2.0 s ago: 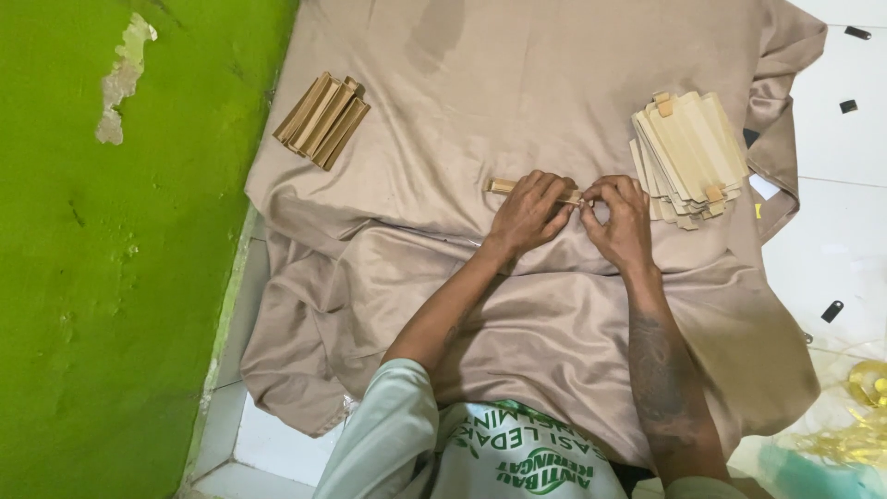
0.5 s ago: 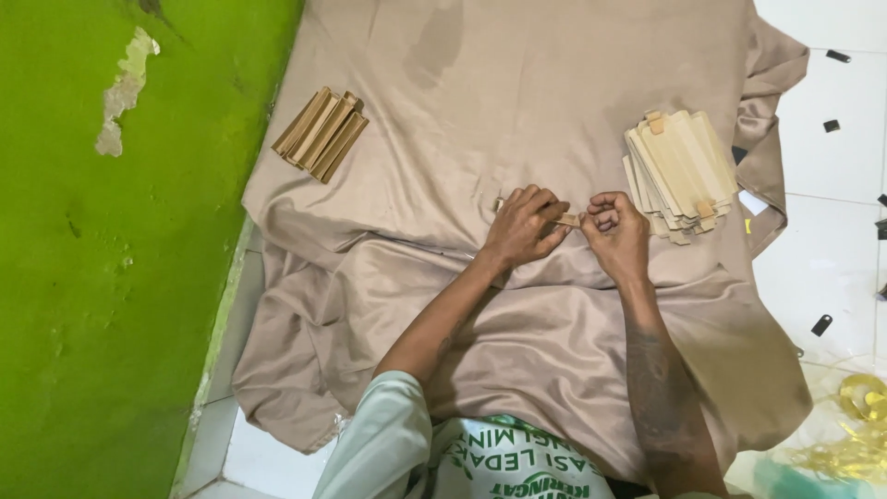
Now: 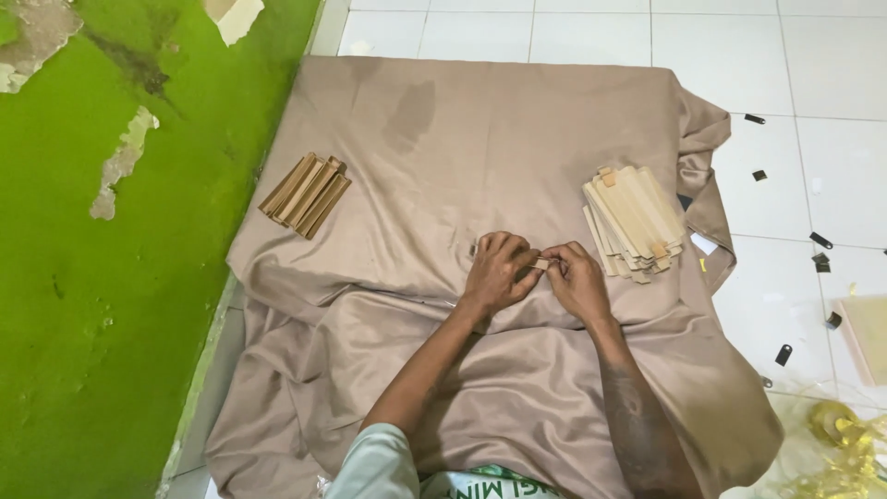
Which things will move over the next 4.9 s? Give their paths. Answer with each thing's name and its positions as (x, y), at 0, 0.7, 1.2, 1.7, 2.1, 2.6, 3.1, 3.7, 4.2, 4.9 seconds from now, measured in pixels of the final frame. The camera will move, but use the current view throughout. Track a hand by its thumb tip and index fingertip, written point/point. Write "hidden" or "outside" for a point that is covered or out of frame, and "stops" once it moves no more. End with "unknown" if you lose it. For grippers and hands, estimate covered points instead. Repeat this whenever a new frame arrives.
narrow folded brown cardboard box: (518, 259) (526, 253) (514, 252) (511, 255) (510, 253) (514, 256) (518, 259) (512, 262) (520, 273) (500, 268)
left hand: (542, 273)/(537, 259) (511, 258)/(511, 249) (539, 263)/(532, 253) (542, 268)/(538, 257) (541, 273)/(540, 260) (541, 281)/(541, 259) (508, 266)/(508, 249) (491, 268)/(487, 259) (511, 279)/(511, 267) (480, 270)/(480, 265)
right hand: (553, 264)/(543, 255) (563, 259)/(566, 236) (565, 262)/(558, 256) (551, 267)/(556, 252) (541, 267)/(544, 249) (545, 272)/(544, 249) (558, 262)/(554, 251) (542, 271)/(540, 255) (526, 285)/(530, 265) (535, 283)/(536, 252)

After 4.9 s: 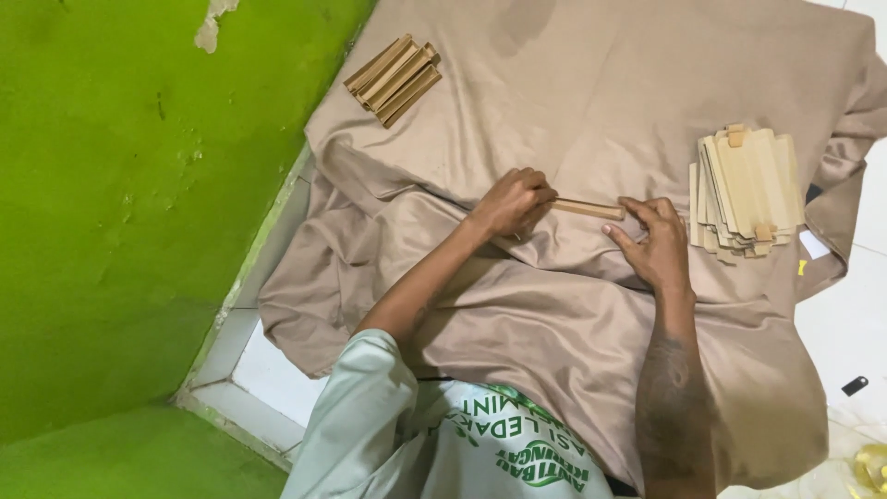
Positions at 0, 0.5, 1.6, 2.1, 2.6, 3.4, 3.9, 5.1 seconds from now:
narrow folded brown cardboard box: (575, 207) (414, 101) stops
tan cardboard box blank: (751, 183) (751, 183) (751, 183) (745, 181) (750, 177) (606, 189) stops
left hand: (552, 204)/(553, 199) (402, 123)/(396, 112) (590, 207)/(587, 159) (588, 206)/(585, 159) (584, 204)/(584, 155) (564, 205)/(564, 171) (565, 203)/(571, 192) (572, 195)/(578, 193)
right hand: (606, 233)/(620, 200) (602, 248)/(622, 211) (715, 219)/(747, 201) (730, 219)/(731, 214) (761, 213)/(754, 217) (627, 229)/(634, 218) (639, 233)/(645, 219) (627, 216)/(615, 212)

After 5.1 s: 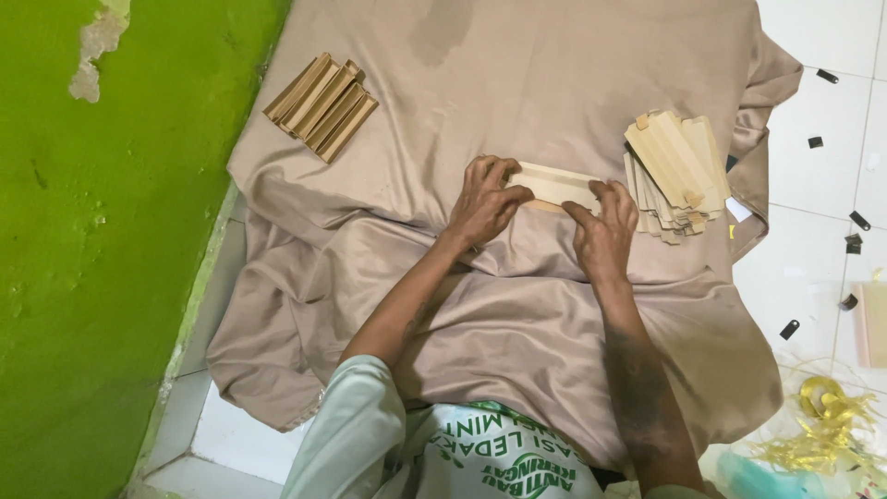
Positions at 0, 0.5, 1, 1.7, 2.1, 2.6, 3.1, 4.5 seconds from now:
left hand: (522, 199)/(528, 196) (523, 220)/(528, 207) (519, 206)/(520, 186) (519, 200)/(510, 201) (528, 200)/(513, 185) (519, 194)/(512, 173) (523, 192)/(492, 179) (522, 204)/(525, 180)
right hand: (576, 212)/(565, 209) (570, 221)/(552, 213) (590, 220)/(592, 195) (578, 208)/(590, 209) (570, 207)/(597, 195) (577, 206)/(594, 196) (575, 210)/(582, 209) (569, 210)/(566, 204)

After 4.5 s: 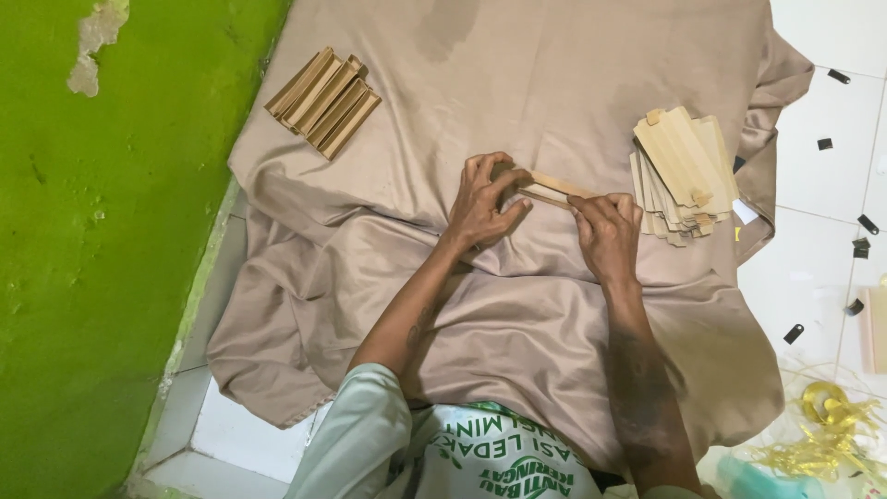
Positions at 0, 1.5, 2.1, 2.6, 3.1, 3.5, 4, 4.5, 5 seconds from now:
left hand: (526, 205)/(529, 180) (524, 199)/(520, 174) (519, 198)/(502, 198) (517, 200)/(518, 175) (518, 194)/(509, 188) (526, 199)/(531, 177) (518, 209)/(515, 203) (524, 205)/(520, 198) (527, 208)/(520, 193)
right hand: (573, 211)/(570, 205) (591, 210)/(596, 207) (588, 209)/(602, 214) (577, 209)/(605, 193) (580, 212)/(589, 207) (577, 209)/(581, 208) (567, 215)/(574, 209) (565, 214)/(570, 210) (569, 214)/(562, 208)

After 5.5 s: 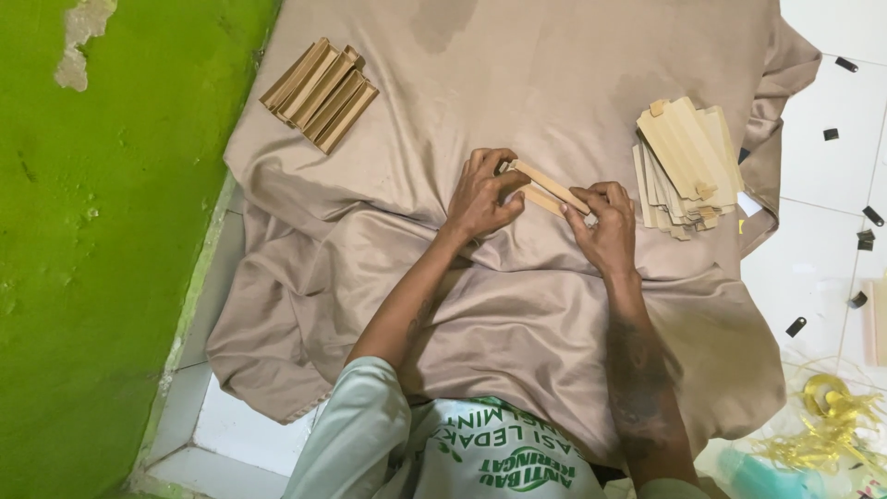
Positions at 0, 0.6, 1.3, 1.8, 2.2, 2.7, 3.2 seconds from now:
tan cardboard box blank: (546, 189) (547, 192) (556, 196) (549, 200) stops
left hand: (522, 198)/(526, 184) (516, 200)/(513, 199) (524, 192)/(517, 170) (522, 195)/(523, 181) (523, 205)/(535, 191) (521, 204)/(526, 189) (519, 191)/(528, 176)
right hand: (564, 210)/(572, 194) (571, 208)/(569, 194) (582, 202)/(593, 185) (580, 227)/(572, 206) (572, 234)/(556, 208) (586, 232)/(586, 215) (564, 243)/(579, 212)

